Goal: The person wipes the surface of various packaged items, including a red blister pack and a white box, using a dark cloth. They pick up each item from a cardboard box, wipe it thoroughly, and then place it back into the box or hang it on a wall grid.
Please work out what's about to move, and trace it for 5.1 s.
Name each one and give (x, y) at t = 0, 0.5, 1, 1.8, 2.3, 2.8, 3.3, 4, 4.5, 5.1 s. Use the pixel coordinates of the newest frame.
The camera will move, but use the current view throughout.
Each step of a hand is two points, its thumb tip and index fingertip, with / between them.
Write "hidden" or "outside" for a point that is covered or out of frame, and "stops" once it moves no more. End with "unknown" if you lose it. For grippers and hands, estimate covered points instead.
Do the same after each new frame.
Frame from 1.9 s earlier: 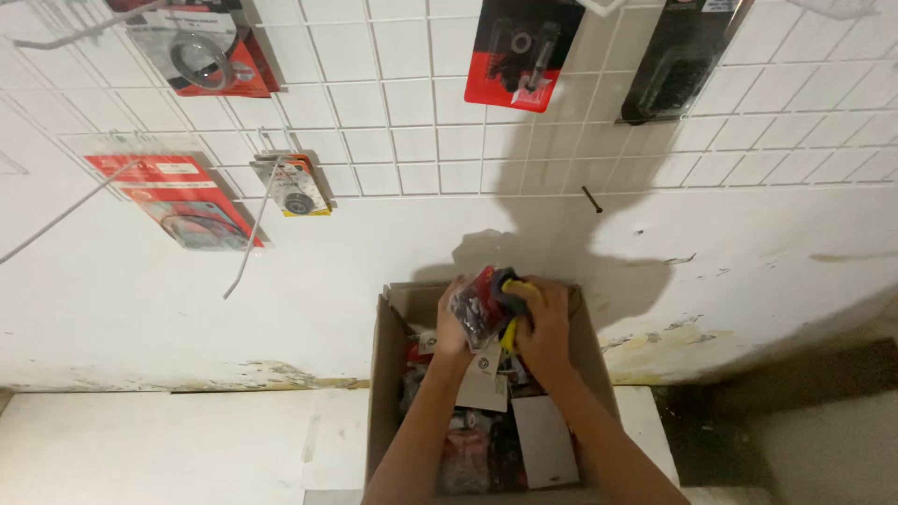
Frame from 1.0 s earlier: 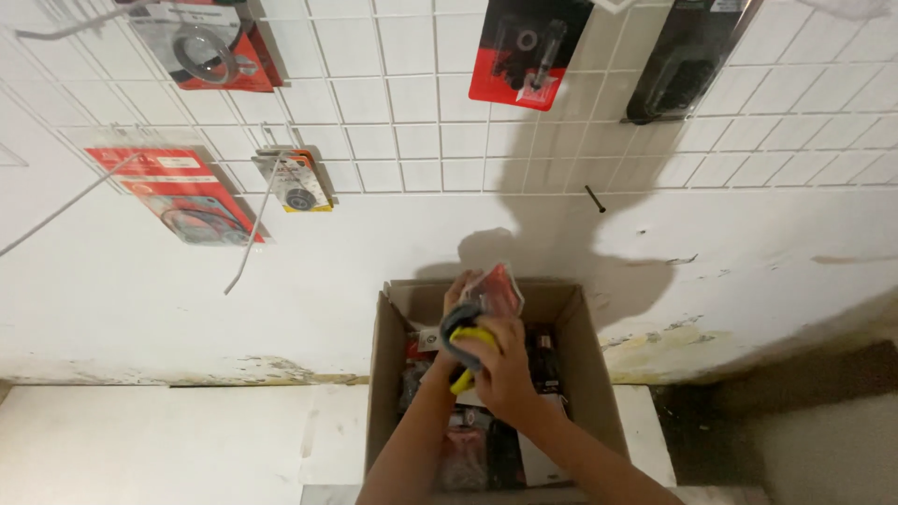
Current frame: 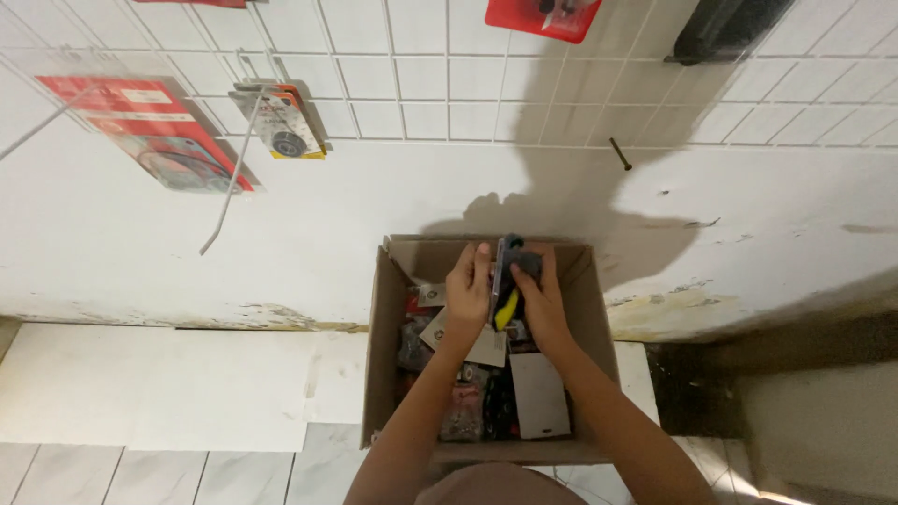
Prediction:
red blister pack of rollers: (497, 278) (485, 279) (469, 281) (479, 294) (496, 268) (482, 284) (478, 303) (487, 310) (498, 279) (495, 292)
dark gray and yellow cloth: (515, 278) (528, 323) (480, 291) (496, 273) (484, 289) (500, 272) (489, 285) (508, 289) (483, 301) (482, 287)
left hand: (484, 249)/(496, 246) (485, 279)/(473, 263) (435, 263)/(478, 266) (453, 264)/(485, 264) (457, 273)/(481, 264) (468, 253)/(477, 253) (460, 281)/(496, 281) (460, 278)/(486, 287) (469, 290)/(481, 301) (472, 288)/(499, 286)
right hand: (515, 264)/(518, 250) (514, 299)/(521, 276) (510, 302)/(476, 298) (519, 283)/(498, 277) (499, 301)/(474, 303) (515, 281)/(501, 283) (513, 292)/(489, 291) (516, 293)/(511, 296) (488, 319)/(483, 327) (493, 299)/(484, 309)

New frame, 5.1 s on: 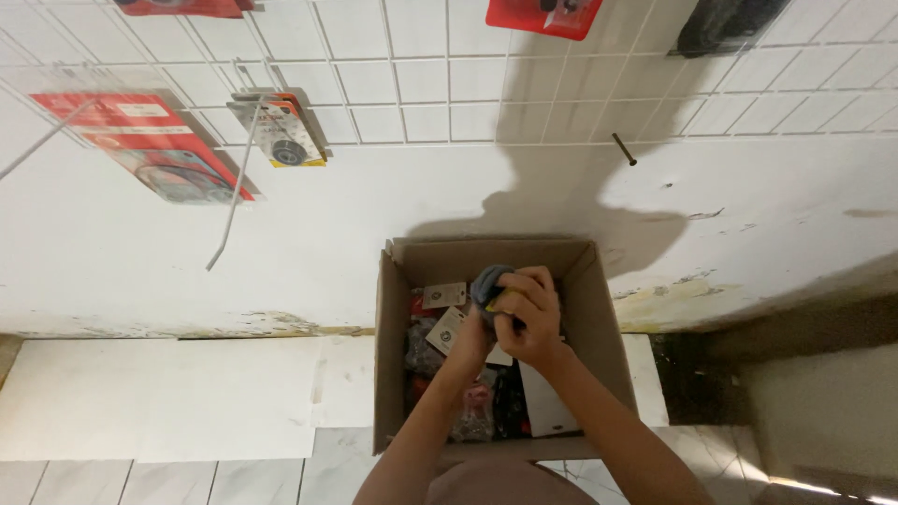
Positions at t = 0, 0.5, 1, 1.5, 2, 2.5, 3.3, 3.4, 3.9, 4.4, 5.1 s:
red blister pack of rollers: (504, 295) (502, 307) (494, 320) (494, 289) (501, 269) (474, 278) (467, 274) (473, 268) (496, 286) (482, 264) (491, 287)
dark gray and yellow cloth: (491, 290) (533, 277) (496, 284) (513, 267) (495, 287) (522, 285) (498, 314) (500, 293) (521, 267) (492, 291) (521, 272)
left hand: (480, 291)/(506, 288) (479, 289)/(503, 282) (479, 291)/(506, 285) (483, 255)/(498, 258) (486, 263)/(510, 265) (459, 260)/(479, 257) (442, 259)/(479, 260) (451, 261)/(489, 261) (487, 256)/(480, 257) (437, 280)/(475, 271) (465, 256)/(491, 260)
right hand: (504, 301)/(495, 312) (547, 278)/(542, 287) (513, 293)/(502, 304) (530, 272)/(522, 284) (510, 299)/(502, 309) (506, 307)/(532, 250) (512, 331)/(497, 297) (519, 324)/(499, 288) (536, 293)/(523, 251) (506, 331)/(481, 295) (529, 296)/(516, 267)

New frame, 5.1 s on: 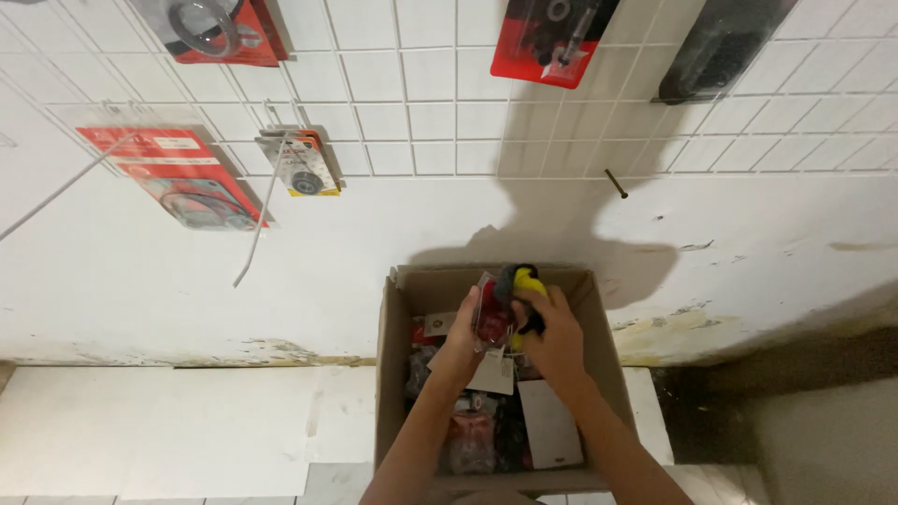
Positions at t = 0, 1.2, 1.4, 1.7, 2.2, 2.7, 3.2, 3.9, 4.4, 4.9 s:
red blister pack of rollers: (492, 310) (488, 306) (494, 301) (490, 288) (492, 295) (480, 337) (484, 314) (470, 323) (484, 315) (479, 340)
dark gray and yellow cloth: (522, 296) (527, 317) (533, 314) (498, 325) (490, 326) (514, 306) (486, 342) (517, 321) (484, 338) (505, 305)
left hand: (468, 279)/(492, 285) (454, 289)/(479, 316) (461, 296)/(454, 287) (473, 303)/(487, 290) (475, 313)/(488, 315) (464, 305)/(478, 310) (466, 327)/(475, 320) (460, 317)/(473, 316) (466, 311)/(481, 306) (476, 318)/(489, 312)
right hand: (529, 320)/(517, 290) (508, 319)/(524, 296) (515, 317)/(528, 299) (502, 345)/(503, 313) (493, 360)/(484, 325) (501, 318)/(508, 302) (484, 367)/(482, 351) (506, 338)/(510, 322) (487, 365)/(475, 345) (495, 316)/(498, 303)

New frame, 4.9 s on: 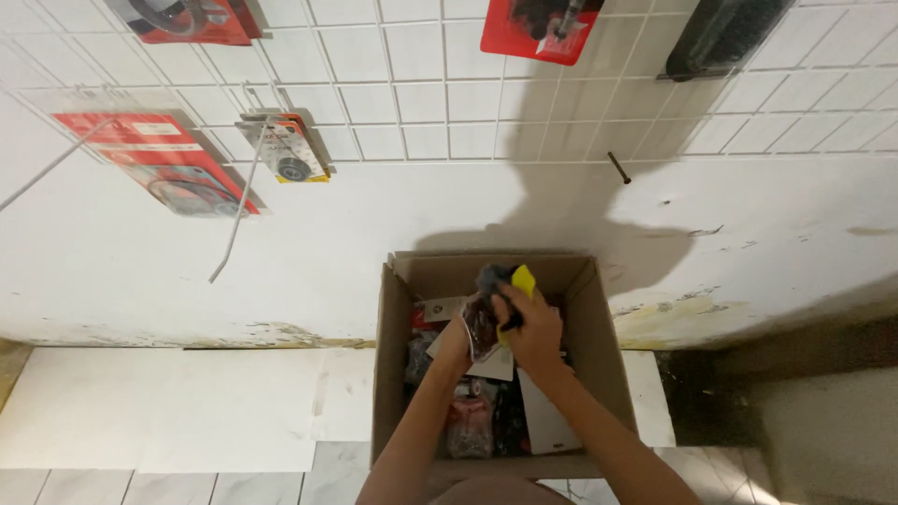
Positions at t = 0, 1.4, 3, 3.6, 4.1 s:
red blister pack of rollers: (480, 325) (493, 306) (491, 304) (497, 308) (470, 289)
dark gray and yellow cloth: (505, 290) (460, 328) (515, 307) (542, 279) (503, 320)
left hand: (477, 302)/(490, 297) (477, 308)/(485, 297) (478, 308)/(483, 298) (478, 298)/(480, 286) (461, 278)/(458, 266)
right hand: (495, 302)/(498, 289) (453, 342)/(445, 328) (524, 308)/(543, 273) (539, 299)/(537, 283) (507, 336)/(493, 317)

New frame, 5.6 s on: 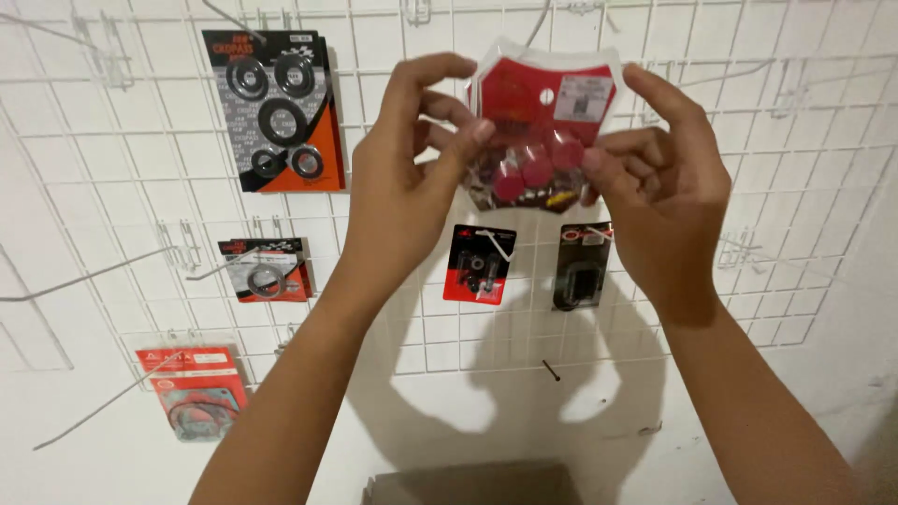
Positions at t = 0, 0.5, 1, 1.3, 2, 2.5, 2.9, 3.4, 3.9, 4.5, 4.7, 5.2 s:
red blister pack of rollers: (540, 129) (532, 74) (524, 104) (509, 115) (502, 121) (503, 113) (503, 113) hidden hidden hidden hidden hidden
dark gray and yellow cloth: hidden hidden hidden hidden hidden hidden (515, 497) outside outside outside outside outside
black and red parts pack with white back: outside outside outside outside outside outside outside outside outside (453, 433) (444, 412) (429, 389)
left hand: (486, 137)/(469, 73) (487, 74)/(473, 10) (485, 102)/(480, 56) (472, 118)/(467, 75) (466, 139)/(463, 88) (463, 146)/(447, 105) (467, 303)/(453, 273) outside outside outside outside (446, 499)/outside
right hand: (583, 160)/(631, 79) (579, 87)/(613, 5) (567, 111)/(578, 53) (552, 124)/(555, 75) (541, 133)/(546, 82) (552, 133)/(563, 84) (539, 278)/(545, 246) outside outside outside outside outside

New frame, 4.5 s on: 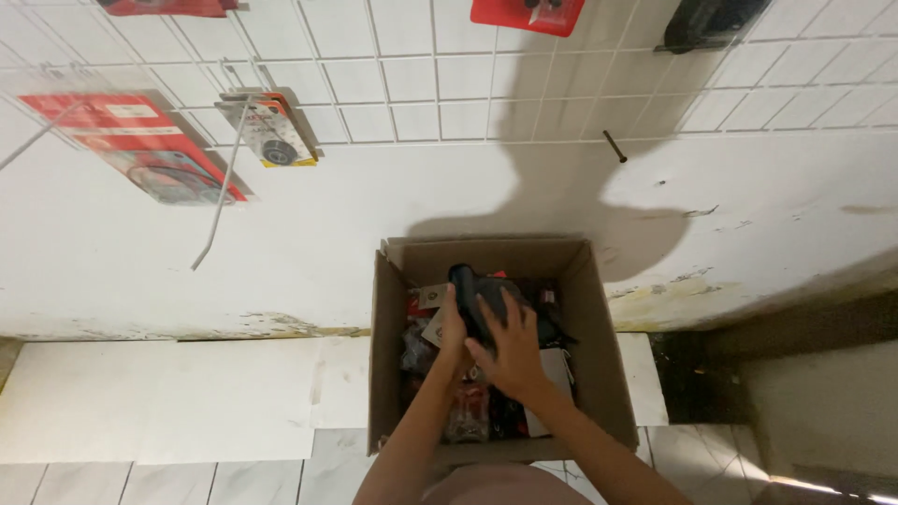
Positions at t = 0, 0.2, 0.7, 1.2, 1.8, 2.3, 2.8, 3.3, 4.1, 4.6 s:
dark gray and yellow cloth: (487, 304) (492, 273) (503, 289) (471, 294) (471, 292) (463, 283) (491, 282) (536, 296) (532, 293) (521, 290)
black and red parts pack with white back: (484, 309) (481, 314) (474, 323) (475, 299) (473, 290) (480, 298) (480, 316) (454, 307) (444, 303) (483, 315)
left hand: (446, 281)/(475, 285) (453, 281)/(481, 285) (454, 278)/(470, 288) (449, 282)/(448, 286) (450, 270)/(453, 274) (437, 286)/(453, 276) (454, 296)/(465, 300) (423, 268)/(455, 280) (407, 278)/(433, 270) (490, 318)/(486, 292)
right hand: (485, 327)/(481, 299) (499, 301)/(496, 279) (507, 311)/(506, 302) (482, 313)/(483, 312) (490, 306)/(484, 297) (488, 312)/(468, 295) (517, 305)/(505, 295) (544, 283)/(549, 272) (544, 282)/(560, 278) (519, 295)/(536, 291)

